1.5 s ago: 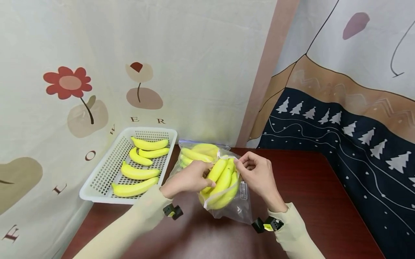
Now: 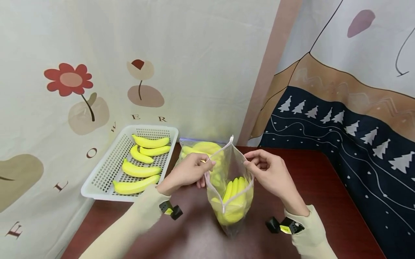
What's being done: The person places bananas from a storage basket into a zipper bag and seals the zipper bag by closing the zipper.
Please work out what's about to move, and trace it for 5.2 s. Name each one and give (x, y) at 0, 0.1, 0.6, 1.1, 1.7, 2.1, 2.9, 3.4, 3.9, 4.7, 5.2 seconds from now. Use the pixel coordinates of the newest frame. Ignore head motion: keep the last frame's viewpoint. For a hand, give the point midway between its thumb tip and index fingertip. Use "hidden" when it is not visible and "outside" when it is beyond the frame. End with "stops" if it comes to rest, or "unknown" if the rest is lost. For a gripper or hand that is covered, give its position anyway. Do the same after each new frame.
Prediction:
clear zipper bag with pink seal: (230, 187) (234, 187) (240, 181) stops
yellow banana: (136, 187) (136, 187) (136, 187) (136, 187) (136, 187) (136, 187) (136, 187) (144, 185) (145, 184) (162, 162) (174, 153)
left hand: (207, 168) (210, 166) (218, 165) (212, 169) (180, 163) (160, 164) (138, 184) (137, 186) (137, 183) (153, 157) (166, 149)
right hand: (239, 162) (241, 166) (255, 167) (252, 164) stops

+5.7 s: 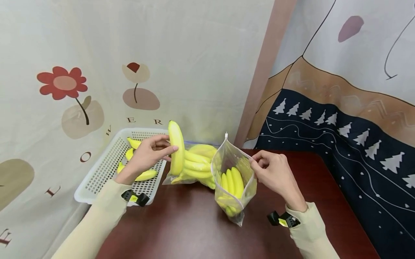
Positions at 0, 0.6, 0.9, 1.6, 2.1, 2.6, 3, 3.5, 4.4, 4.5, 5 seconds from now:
yellow banana: (177, 148) (192, 145) (204, 144) (223, 154) (228, 171) (226, 175) (227, 179) stops
left hand: (170, 145) (187, 142) (198, 140) (214, 148) (221, 164) (219, 162) (215, 157) (188, 142) (152, 153) (150, 155) (142, 172)

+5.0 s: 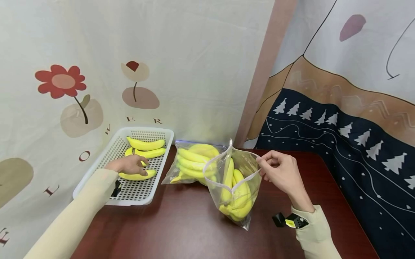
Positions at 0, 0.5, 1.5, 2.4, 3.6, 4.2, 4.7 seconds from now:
yellow banana: (137, 176) (139, 175) (141, 169) (156, 153) (177, 141) (188, 138) (203, 140)
left hand: (141, 171) (131, 176) (133, 170) (148, 151) (171, 139) (185, 137) (199, 137)

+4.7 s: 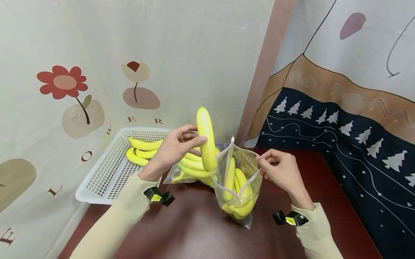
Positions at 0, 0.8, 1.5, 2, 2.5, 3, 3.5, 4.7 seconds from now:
yellow banana: (207, 140) (228, 157) (236, 173) (234, 177) (233, 180) (233, 180) (230, 179) (229, 180)
left hand: (201, 137) (223, 153) (232, 173) (231, 170) (217, 168) (205, 171) (219, 167) (191, 157)
right hand: (252, 161) (253, 161) (254, 159) (252, 159) (253, 159) (249, 164) (256, 165) (261, 165)

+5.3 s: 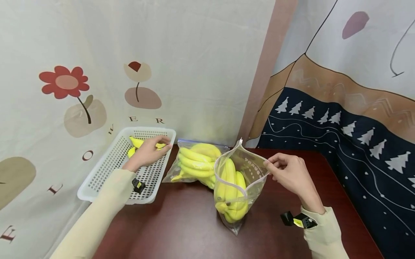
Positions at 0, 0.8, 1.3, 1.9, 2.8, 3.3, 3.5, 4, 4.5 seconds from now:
small yellow banana: (132, 153) (132, 153) (136, 158) (141, 163) (150, 152) (154, 146) (156, 143) (176, 136) (189, 136)
left hand: (165, 144) (139, 153) unknown

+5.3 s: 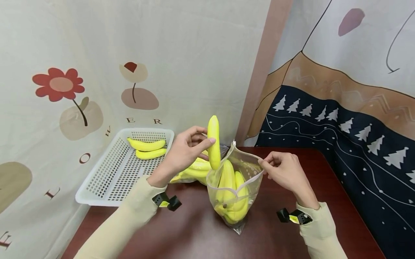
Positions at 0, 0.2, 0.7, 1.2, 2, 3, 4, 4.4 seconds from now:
small yellow banana: (214, 142) (219, 146) (230, 166) (231, 174) (229, 182) stops
left hand: (208, 138) (213, 142) (225, 161) (228, 168) (207, 145) (168, 138) (147, 153) (146, 155)

